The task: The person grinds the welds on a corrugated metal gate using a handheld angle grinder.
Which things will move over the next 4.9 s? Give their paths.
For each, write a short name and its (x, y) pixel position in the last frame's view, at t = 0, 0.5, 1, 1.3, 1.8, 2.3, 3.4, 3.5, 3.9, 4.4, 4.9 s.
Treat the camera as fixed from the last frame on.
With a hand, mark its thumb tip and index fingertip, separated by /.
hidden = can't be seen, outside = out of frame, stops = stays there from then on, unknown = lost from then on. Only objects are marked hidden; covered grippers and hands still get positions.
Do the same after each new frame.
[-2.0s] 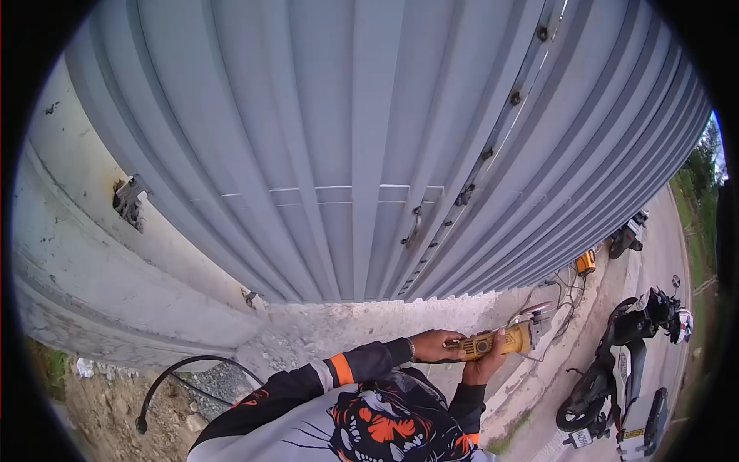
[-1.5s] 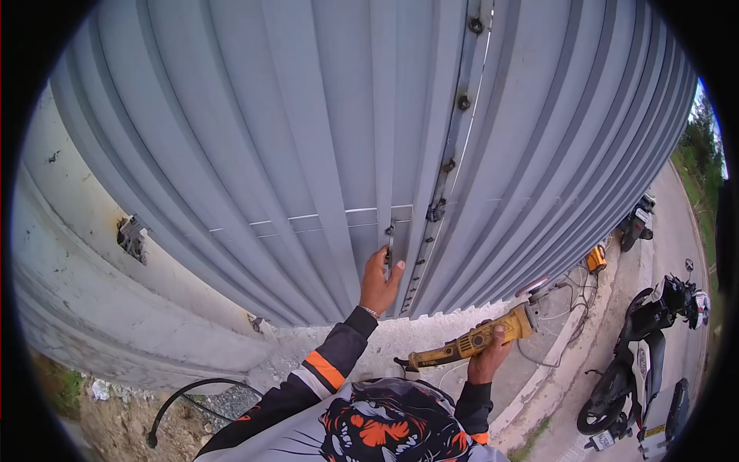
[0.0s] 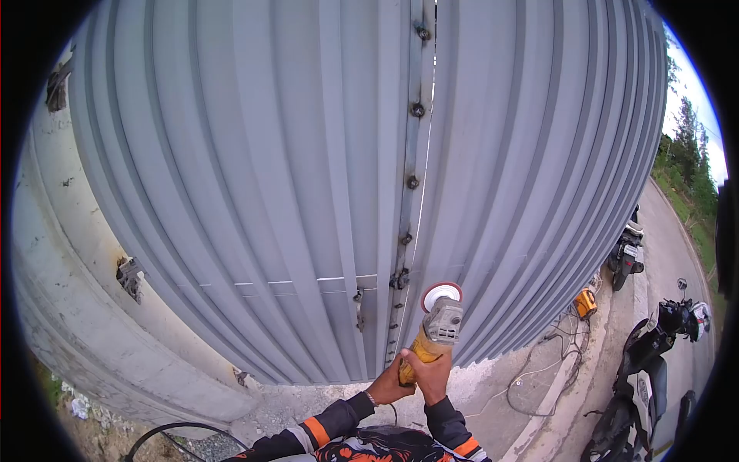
yellow angle grinder: (432, 342) (420, 347) (411, 329) (407, 315) (408, 300) (412, 295) stops
left hand: (418, 386)/(410, 348) (406, 390)/(399, 345) (407, 366)/(400, 322) (412, 352)/(408, 315) (414, 341)/(417, 311) stops
right hand: (406, 349)/(428, 337) (395, 346)/(419, 335) (389, 327)/(415, 325) (391, 313)/(420, 306) (391, 299)/(421, 292) (393, 294)/(423, 290) stops

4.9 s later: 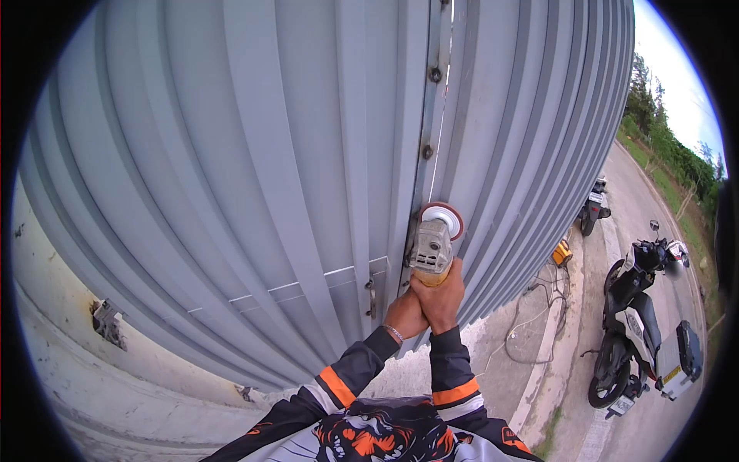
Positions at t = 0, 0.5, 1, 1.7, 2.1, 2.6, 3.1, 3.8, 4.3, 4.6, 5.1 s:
yellow angle grinder: (431, 271) (429, 273) (432, 272) (448, 238) (451, 222) (452, 217) (452, 216) (455, 214) (452, 216) (448, 217) (474, 144)
left hand: (435, 312)/(428, 287) (436, 312)/(429, 287) (436, 313)/(429, 288) (448, 288)/(445, 261) (456, 276)/(452, 251) (453, 277)/(445, 246) (454, 276)/(444, 246) (455, 277)/(446, 245) (457, 277)/(448, 249) (459, 276)/(449, 247) (481, 229)/(473, 199)
right hand: (416, 271)/(442, 265) (415, 274)/(442, 265) (413, 274)/(440, 263) (427, 241)/(458, 230) (430, 228)/(462, 214) (430, 224)/(460, 212) (429, 223)/(459, 214) (431, 224)/(461, 213) (431, 228)/(460, 214) (430, 228)/(460, 213) (451, 158)/(488, 149)

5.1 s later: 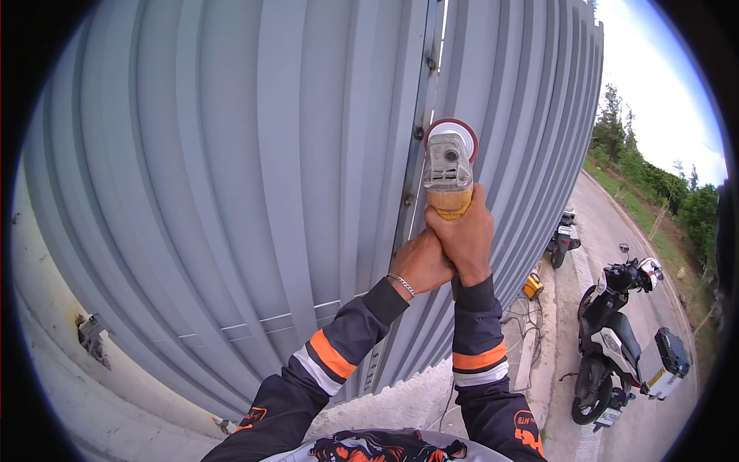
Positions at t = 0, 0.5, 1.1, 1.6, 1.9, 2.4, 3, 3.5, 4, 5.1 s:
yellow angle grinder: (449, 193) (450, 185) (451, 182) (450, 185) (449, 183) (449, 184) (450, 186) (452, 188) (452, 182) (470, 102)
left hand: (455, 264)/(447, 239) (458, 258)/(446, 235) (456, 257)/(445, 233) (457, 257)/(445, 238) (451, 256)/(440, 238) (455, 257)/(444, 239) (459, 262)/(448, 242) (456, 261)/(446, 246) (455, 260)/(446, 244) (489, 198)/(470, 161)
right hand: (430, 205)/(461, 197) (429, 199)/(458, 187) (431, 198)/(455, 186) (425, 199)/(455, 186) (424, 197)/(454, 188) (426, 198)/(455, 188) (427, 201)/(457, 189) (426, 202)/(455, 193) (426, 198)/(456, 187) (449, 125)/(482, 116)

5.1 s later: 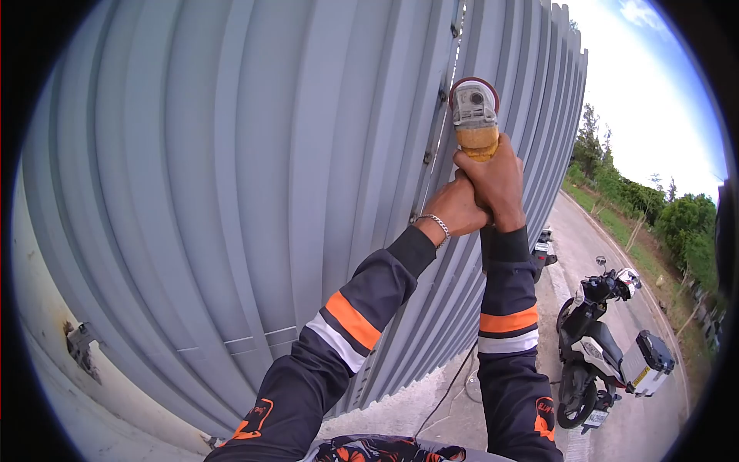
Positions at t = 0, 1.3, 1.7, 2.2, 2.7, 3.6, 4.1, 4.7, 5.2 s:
yellow angle grinder: (477, 133) (478, 126) (478, 127) (478, 124) (479, 122) (478, 127) (477, 128) (485, 103) (496, 47)
left hand: (490, 217)/(472, 184) (497, 211)/(486, 198) (499, 210)/(486, 197) (502, 209)/(486, 191) (503, 207)/(489, 191) (503, 211)/(487, 197) (504, 216)/(485, 198) (518, 187)/(502, 165) (540, 125)/(536, 123)
right hand: (460, 153)/(487, 145) (466, 152)/(488, 142) (462, 152)/(485, 142) (464, 151)/(485, 141) (469, 148)/(485, 139) (469, 153)/(487, 142) (467, 155)/(486, 144) (476, 128)/(496, 119) (489, 73)/(506, 76)

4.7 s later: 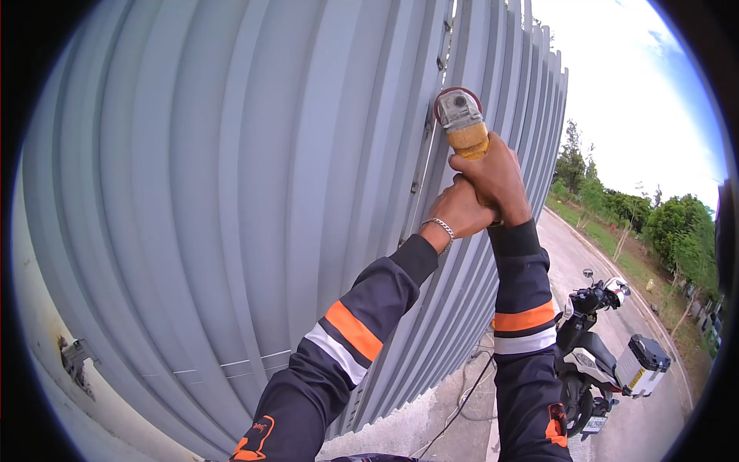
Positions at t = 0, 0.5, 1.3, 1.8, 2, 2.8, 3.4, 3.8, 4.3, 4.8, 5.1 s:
yellow angle grinder: (466, 134) (477, 80) (474, 84) (473, 80) (474, 80) (474, 81) (474, 88) (475, 87) (475, 83) (478, 78) (485, 39)
left hand: (498, 212)/(483, 191) (518, 152)/(514, 150) (514, 153)/(508, 146) (515, 151)/(509, 144) (515, 151)/(509, 145) (516, 153)/(511, 143) (512, 159)/(503, 149) (515, 158)/(507, 150) (513, 155)/(507, 148) (518, 150)/(511, 141) (533, 106)/(525, 107)
right hand: (458, 158)/(477, 148) (470, 105)/(486, 107) (470, 109)/(486, 109) (470, 107)/(485, 106) (470, 106)/(486, 107) (471, 107)/(486, 107) (469, 114)/(484, 112) (470, 112)/(486, 111) (469, 110)/(483, 109) (473, 104)/(487, 103) (483, 68)/(488, 64)

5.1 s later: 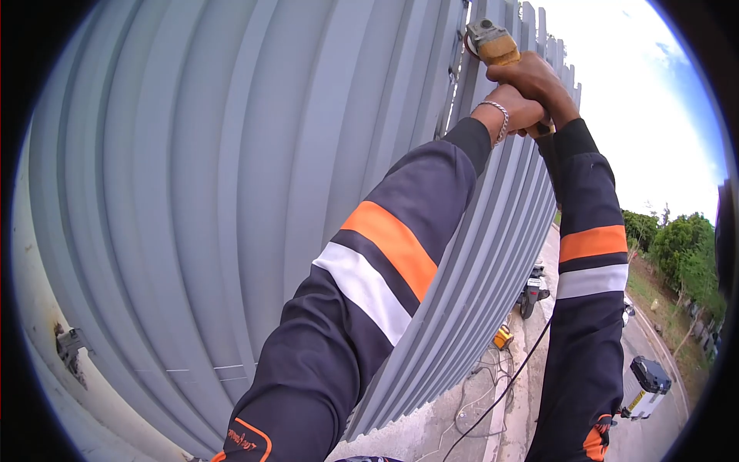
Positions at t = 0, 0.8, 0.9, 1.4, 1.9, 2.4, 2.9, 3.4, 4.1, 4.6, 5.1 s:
yellow angle grinder: (498, 50) (487, 38) stops
left hand: (545, 121)/(537, 121) (541, 105)/(532, 109) (542, 105)/(534, 108) (546, 106)/(539, 110) (544, 107)/(537, 112) stops
right hand: (495, 80)/(501, 76) (485, 64)/(498, 66) (489, 61)/(504, 66) (492, 64)/(505, 68) (491, 67)/(503, 70) (503, 81)/(491, 71) (500, 79)/(492, 69) (492, 74)/(496, 69) (498, 82)/(492, 70) stops

